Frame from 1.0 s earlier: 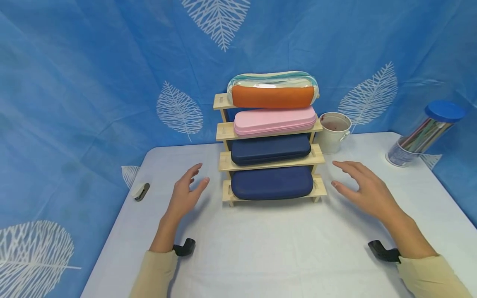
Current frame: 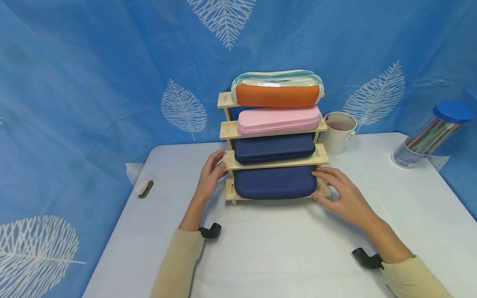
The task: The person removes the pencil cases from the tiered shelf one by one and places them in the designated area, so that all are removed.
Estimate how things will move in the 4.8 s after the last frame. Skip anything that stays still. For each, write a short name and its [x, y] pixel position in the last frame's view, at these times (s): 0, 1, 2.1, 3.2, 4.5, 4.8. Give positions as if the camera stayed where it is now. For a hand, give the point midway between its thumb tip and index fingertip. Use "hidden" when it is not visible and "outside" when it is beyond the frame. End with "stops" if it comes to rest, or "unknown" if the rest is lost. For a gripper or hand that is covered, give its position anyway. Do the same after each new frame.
navy blue rounded pencil case: [275, 183] [274, 183] [282, 184] [295, 188] [313, 191] [322, 191]
right hand: [315, 186] [302, 192] [308, 194] [325, 197] [346, 199] [357, 199]

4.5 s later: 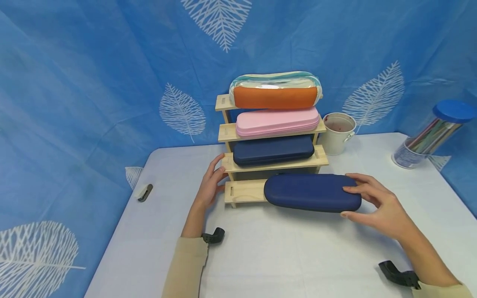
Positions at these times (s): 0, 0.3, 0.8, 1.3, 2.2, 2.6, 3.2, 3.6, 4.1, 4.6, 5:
navy blue rounded pencil case: [312, 193] [322, 193] [342, 192] [368, 190] [384, 182] [380, 183] [375, 177] [374, 177] [377, 181] stops
right hand: [346, 201] [357, 200] [383, 199] [411, 197] [426, 190] [421, 190] [412, 190] [409, 189] [409, 177] [390, 167] [368, 165]

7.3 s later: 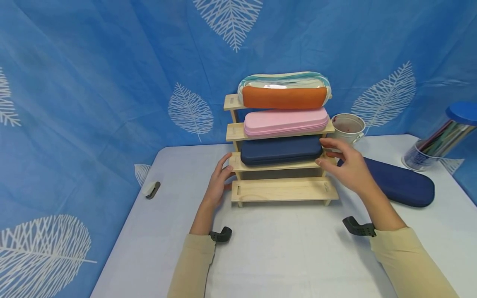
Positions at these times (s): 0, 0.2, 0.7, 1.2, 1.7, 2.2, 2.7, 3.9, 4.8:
dark slate blue rectangular pencil case: [281, 151] [280, 151] [280, 151] [280, 151] [285, 154] [289, 160] [297, 164] [325, 169] [350, 177]
right hand: [321, 150] [319, 151] [311, 151] [310, 157] [318, 159] [323, 166] [333, 171] [364, 178] [389, 185]

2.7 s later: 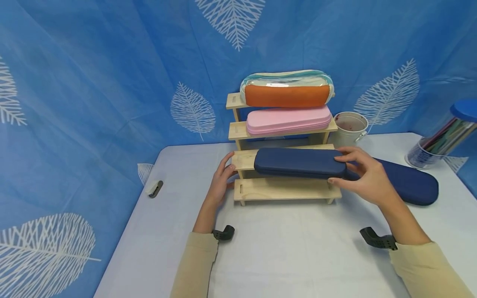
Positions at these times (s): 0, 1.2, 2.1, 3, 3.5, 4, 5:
dark slate blue rectangular pencil case: [300, 163] [327, 168] [353, 176] [375, 179] [385, 180] [395, 185] [397, 202]
right hand: [336, 170] [367, 176] [392, 184] [415, 190] [433, 196] [442, 199] [444, 210]

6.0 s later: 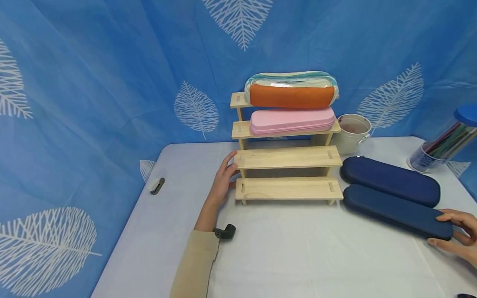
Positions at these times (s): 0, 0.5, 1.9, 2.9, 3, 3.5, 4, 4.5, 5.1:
right hand: [436, 228] [435, 214] [386, 170] [340, 158] [336, 158] stops

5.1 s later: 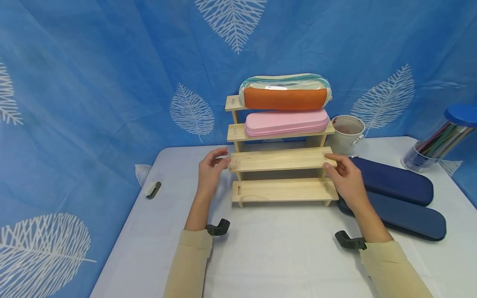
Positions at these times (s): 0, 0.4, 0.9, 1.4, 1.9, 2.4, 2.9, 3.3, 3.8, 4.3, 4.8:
pink pencil case: [287, 123] [287, 123] [287, 123] [287, 124] [288, 124] [287, 124] [283, 126] [279, 127] [273, 129] [268, 131] [259, 131]
left hand: [229, 152] [227, 140] [243, 126] [254, 121] [259, 123] [260, 126] [258, 129] [253, 132] [247, 134] [242, 136] [232, 138]

